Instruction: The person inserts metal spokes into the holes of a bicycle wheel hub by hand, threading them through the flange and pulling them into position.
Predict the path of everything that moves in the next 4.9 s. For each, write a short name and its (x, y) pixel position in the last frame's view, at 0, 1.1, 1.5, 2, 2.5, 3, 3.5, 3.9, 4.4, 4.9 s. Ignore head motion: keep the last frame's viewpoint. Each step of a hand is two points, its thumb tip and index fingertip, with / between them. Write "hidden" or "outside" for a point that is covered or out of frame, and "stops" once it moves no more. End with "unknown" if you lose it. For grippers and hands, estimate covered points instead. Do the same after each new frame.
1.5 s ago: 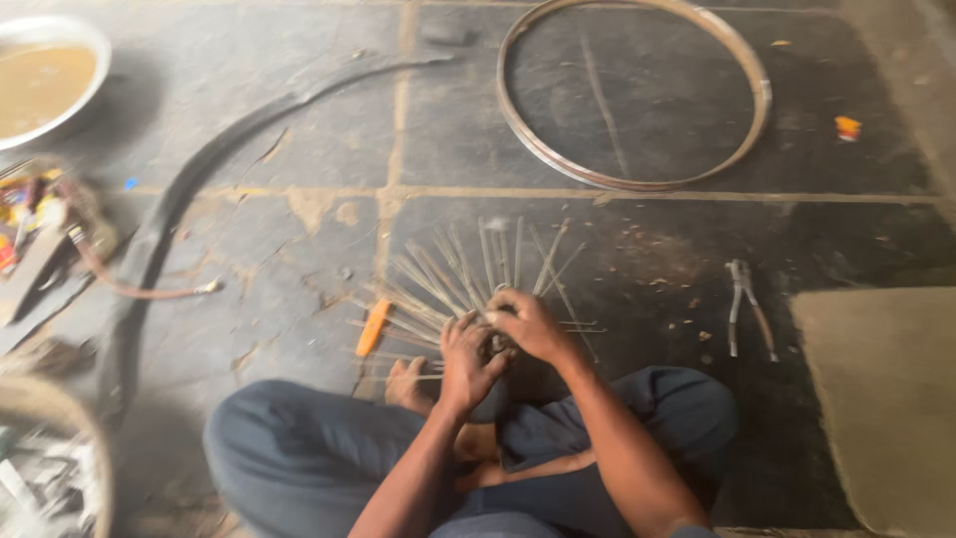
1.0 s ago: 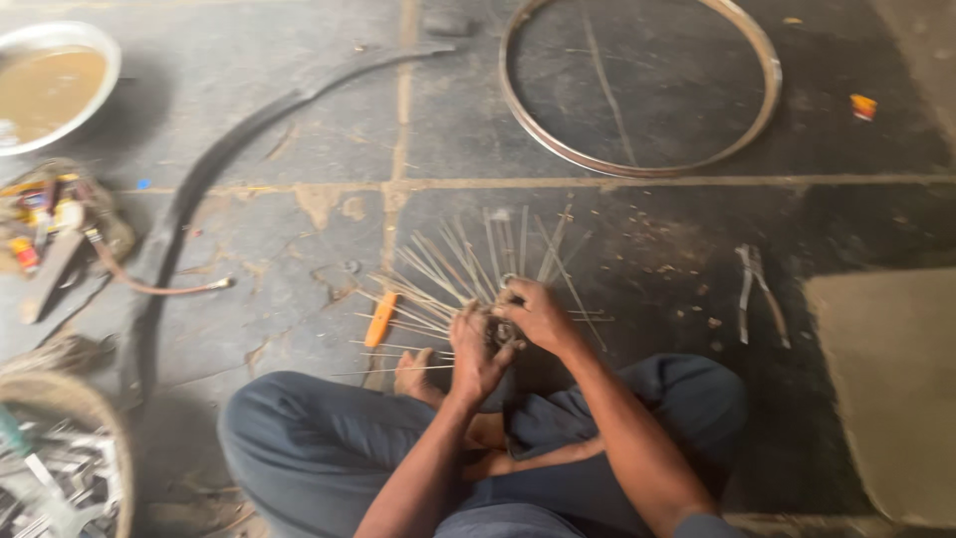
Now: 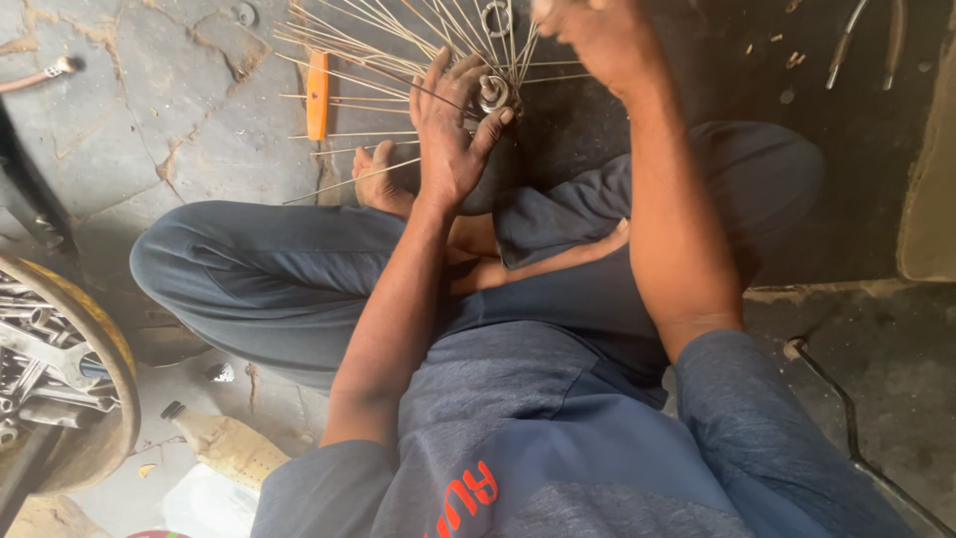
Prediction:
metal bicycle wheel hub with spokes: (494, 93) (495, 104) (492, 109) (496, 112) (486, 119) (490, 114) (493, 114) (487, 124) (487, 114) (487, 111)
left hand: (510, 114)/(484, 69) (510, 128)/(485, 71) (518, 131)/(490, 73) (516, 129)/(488, 85) (512, 138)/(489, 92) (511, 141)/(487, 98) (509, 141)/(490, 101) (512, 144)/(490, 102) (502, 138)/(481, 94) (507, 135)/(481, 97)
right hand: (550, 2)/(541, 5) (462, 59)/(471, 57) (456, 53)/(464, 53) (488, 81)/(486, 76) (476, 64)/(472, 63) (488, 78)/(479, 72) (480, 79)/(478, 81) (471, 85)/(473, 83) (479, 86)/(467, 92) (478, 100)/(480, 91)

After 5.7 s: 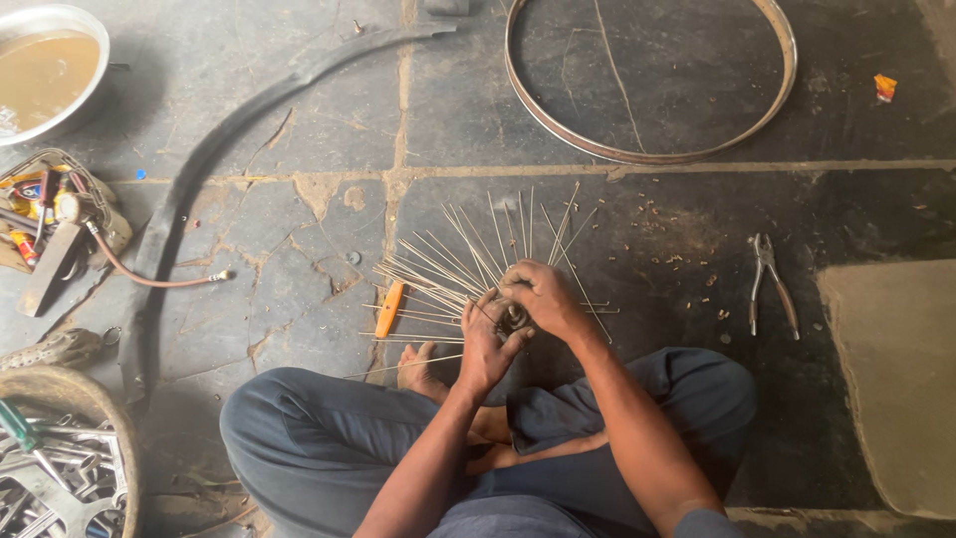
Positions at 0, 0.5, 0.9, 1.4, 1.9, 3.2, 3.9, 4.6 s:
left hand: (529, 334)/(516, 307) (528, 331)/(518, 308) (529, 332)/(519, 308) (526, 334)/(517, 305) (526, 334)/(517, 306) (527, 317)/(518, 281) (520, 284)/(521, 283) (511, 281)/(514, 279)
right hand: (506, 290)/(508, 286) (508, 281)/(505, 277) (503, 285)/(501, 279) (510, 285)/(512, 281) (511, 277)/(509, 274) (561, 243)/(555, 241) (524, 279)/(546, 285) (554, 297)/(557, 299)

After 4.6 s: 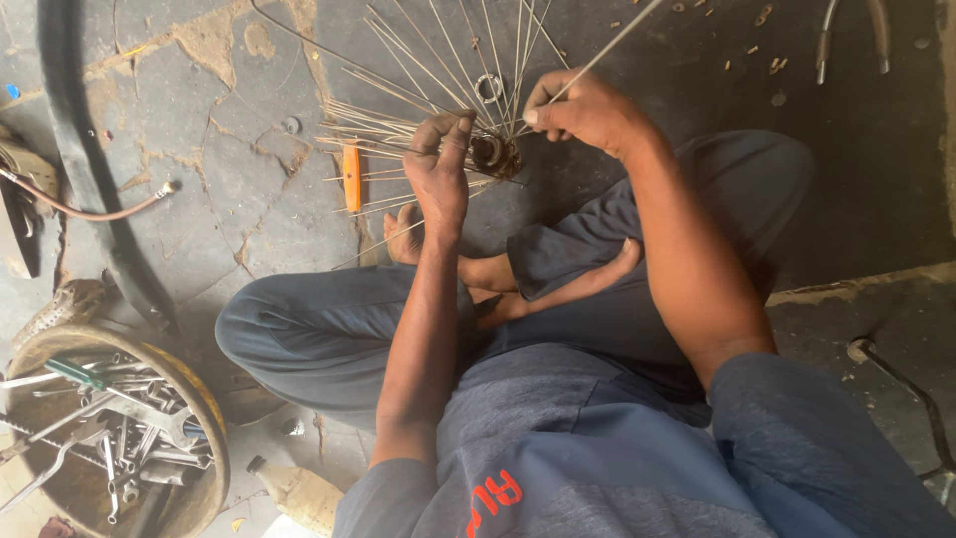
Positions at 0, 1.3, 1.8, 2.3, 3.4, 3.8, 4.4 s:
metal bicycle wheel hub with spokes: (487, 151) (495, 142) (496, 144) (493, 148) (487, 171) (457, 175) (435, 189)
left hand: (464, 123)/(469, 118) (450, 119)/(453, 120) (480, 139)/(476, 121) (511, 175)/(483, 131) (492, 186)/(471, 138) (452, 182)/(438, 119) (414, 193)/(430, 135)
right hand: (528, 124)/(533, 125) (528, 103)/(526, 103) (517, 100)/(518, 98) (518, 103)/(519, 102) (537, 91)/(533, 81) (543, 96)/(539, 89) (543, 89)/(525, 84)

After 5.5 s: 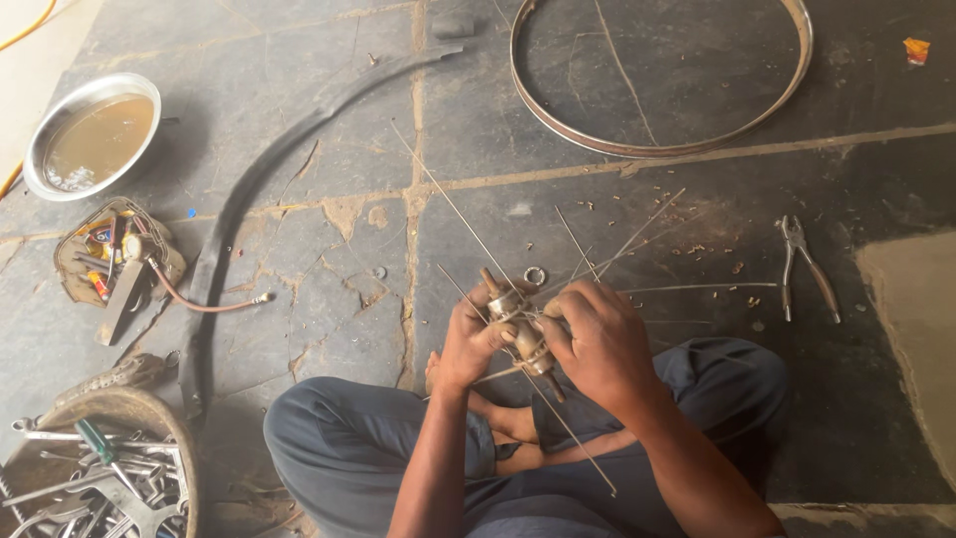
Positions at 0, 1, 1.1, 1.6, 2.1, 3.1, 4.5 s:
metal bicycle wheel hub with spokes: (521, 332) (555, 340) (552, 349) (505, 331) (512, 307) (520, 312) (505, 253)
left hand: (514, 333)/(523, 287) (564, 339)/(559, 303) (565, 355)/(557, 325) (510, 320)/(511, 290) (508, 303)/(511, 262) (514, 314)/(522, 268) (450, 245)/(473, 205)
right hand: (544, 322)/(555, 315) (519, 245)/(504, 220) (521, 249)/(505, 226) (577, 188)/(581, 170) unknown

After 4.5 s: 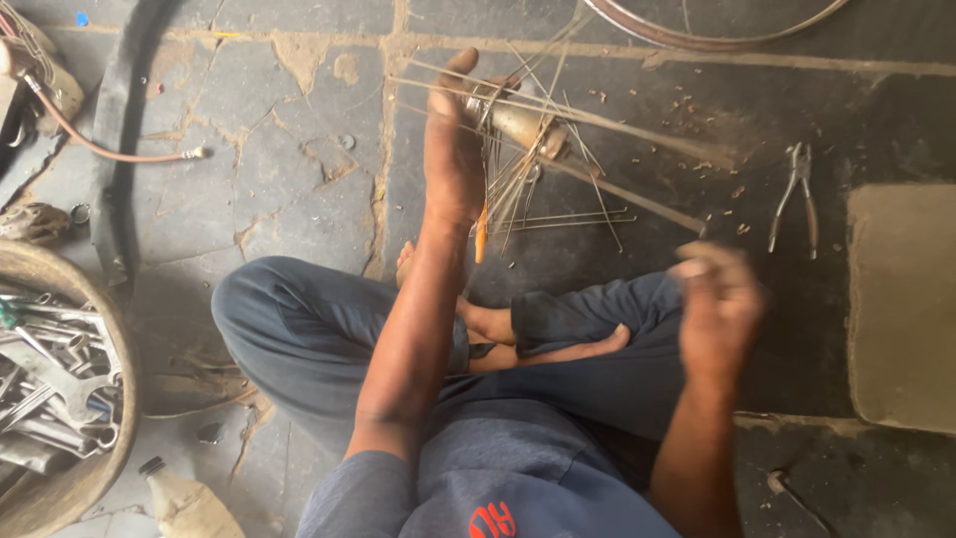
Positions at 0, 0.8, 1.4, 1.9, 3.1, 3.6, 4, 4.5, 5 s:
metal bicycle wheel hub with spokes: (517, 123) (529, 108) (573, 119) (644, 135) (769, 190) (602, 199) (576, 196) (562, 182) (452, 128)
small orange plastic tool: (481, 235) (523, 231) (539, 219) hidden (745, 131) (667, 126) (670, 165) (692, 160) (652, 50)
left hand: (456, 101)/(480, 54) (460, 96)/(488, 83) (537, 111)/(552, 98) (604, 107)/(615, 104) (438, 164)/(442, 171) (561, 230)/(564, 154) (570, 245)/(569, 162) (542, 204)/(552, 153) (435, 145)/(458, 94)
right hand: (689, 262)/(690, 246) (618, 115)/(574, 107) (646, 131)/(585, 99) (694, 158)/(686, 112) (770, 217)/(799, 199) (615, 218)/(650, 158) (572, 219)/(598, 153) (552, 215)/(585, 131) (623, 158)/(673, 104)

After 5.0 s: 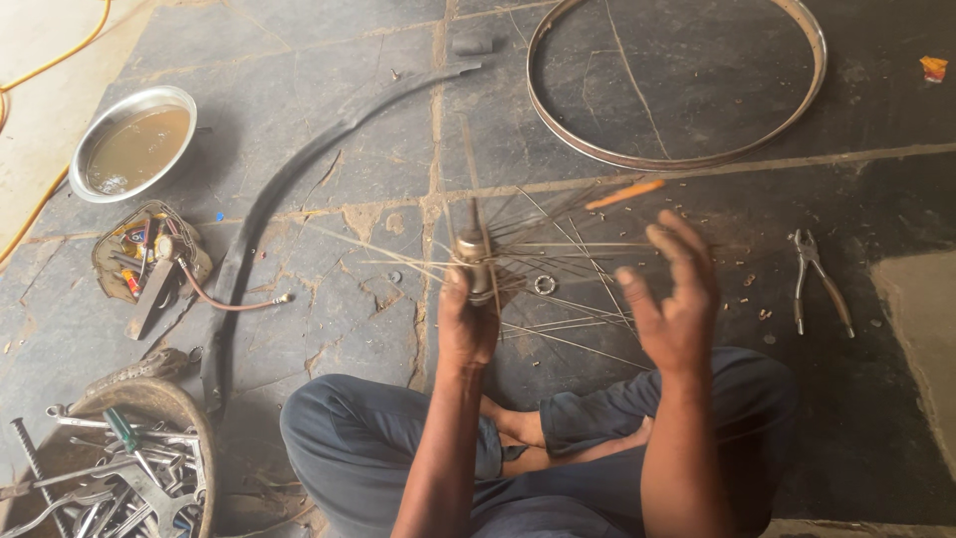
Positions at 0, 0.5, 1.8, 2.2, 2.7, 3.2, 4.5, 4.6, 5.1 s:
metal bicycle wheel hub with spokes: (476, 266) (474, 268) (474, 268) (498, 272) (484, 278) (514, 292) (474, 293) (482, 290) (504, 300)
small orange plastic tool: (624, 194) (596, 194) (585, 162) (600, 191) (596, 200) (622, 204) (553, 202) (553, 200) (552, 191)
left hand: (460, 279)/(483, 241) (461, 278)/(476, 245) (459, 284)/(470, 248) (492, 286)/(501, 249) (471, 293)/(482, 260) (491, 311)/(503, 270) (455, 314)/(457, 271) (460, 313)/(462, 273) (488, 327)/(482, 279)
right hand: (615, 276)/(644, 231) (635, 270)/(647, 247) (521, 341)/(525, 335) (516, 329)/(520, 327) (539, 330)/(530, 314) (555, 230)/(538, 215) (653, 313)/(630, 303) (592, 317)/(569, 305) (625, 299)/(605, 267)

